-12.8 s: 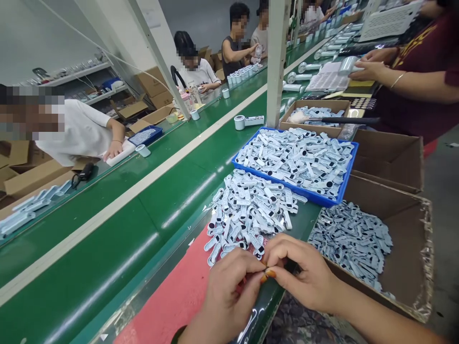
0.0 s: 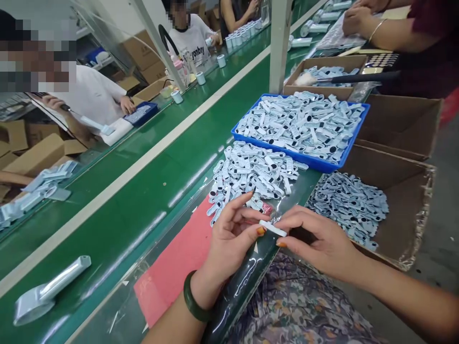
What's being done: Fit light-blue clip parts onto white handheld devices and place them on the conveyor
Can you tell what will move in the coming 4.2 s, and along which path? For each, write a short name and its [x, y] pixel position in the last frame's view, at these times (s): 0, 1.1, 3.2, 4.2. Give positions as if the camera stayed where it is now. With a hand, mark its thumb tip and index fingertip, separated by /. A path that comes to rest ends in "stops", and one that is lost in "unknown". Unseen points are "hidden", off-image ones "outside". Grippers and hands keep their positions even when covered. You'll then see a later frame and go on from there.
light-blue clip part: [273, 228] [262, 226] hidden hidden
left hand: [265, 229]/[252, 196] [257, 227]/[248, 199] [228, 208]/[226, 206] [227, 209]/[222, 199]
right hand: [281, 238]/[275, 228] [266, 229]/[268, 230] [322, 211]/[326, 210] [343, 191]/[339, 189]

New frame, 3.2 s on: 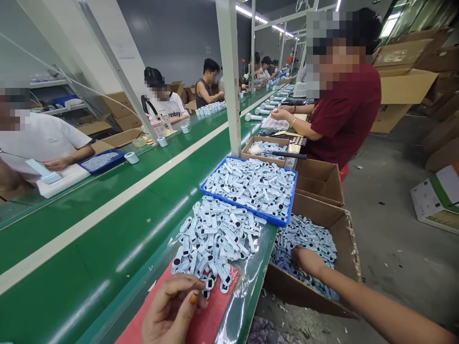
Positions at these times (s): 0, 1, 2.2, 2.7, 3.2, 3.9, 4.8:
light-blue clip part: hidden [307, 243] outside outside outside outside outside
left hand: [194, 291]/[192, 288] [193, 292]/[189, 277] [94, 291]/[87, 282] outside outside outside outside
right hand: [292, 262]/[295, 259] [300, 243]/[298, 240] outside/[237, 339] outside [176, 341]/outside outside outside

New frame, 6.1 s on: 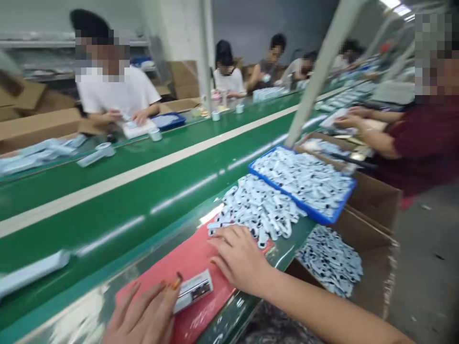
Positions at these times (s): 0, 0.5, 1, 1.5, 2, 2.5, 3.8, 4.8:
white handheld device: [191, 290] [168, 184] [161, 197] stops
white handheld device: [29, 274] [38, 269] [47, 263] [55, 275] [144, 275] [166, 317] [182, 331] [180, 343]
light-blue clip part: hidden [210, 224] [193, 289] [187, 282] [192, 295] [188, 288] [192, 314] [187, 327]
left hand: [164, 312]/[181, 288] [158, 186]/[171, 171] [49, 262]/[21, 237] [52, 285]/[42, 246] [138, 285]/[135, 251] [182, 319]/[155, 277] [186, 336]/[166, 300] outside/[166, 306]
right hand: [213, 257]/[209, 243] [221, 218]/[223, 222] [206, 280]/[193, 292] [190, 295]/[193, 280] [199, 295]/[194, 297] [200, 287]/[192, 286] [198, 325]/[182, 309] [201, 326]/[182, 317]

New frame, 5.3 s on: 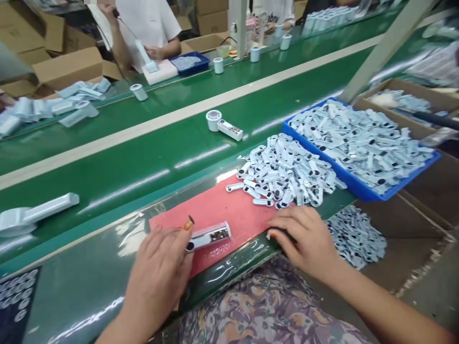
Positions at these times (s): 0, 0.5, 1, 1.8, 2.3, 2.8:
white handheld device: [207, 238] [176, 145] [183, 136] stops
light-blue clip part: hidden [279, 200] [256, 205] [218, 216] [215, 212] [217, 220]
left hand: [187, 249]/[193, 224] [172, 145]/[172, 116] [216, 185]/[194, 141] [216, 230]/[192, 204] [213, 227]/[173, 182] [195, 241]/[149, 196]
right hand: [271, 229]/[268, 226] [287, 205]/[281, 199] [262, 208]/[259, 203] [226, 231]/[218, 226] [234, 217]/[228, 210] [224, 220]/[218, 214]

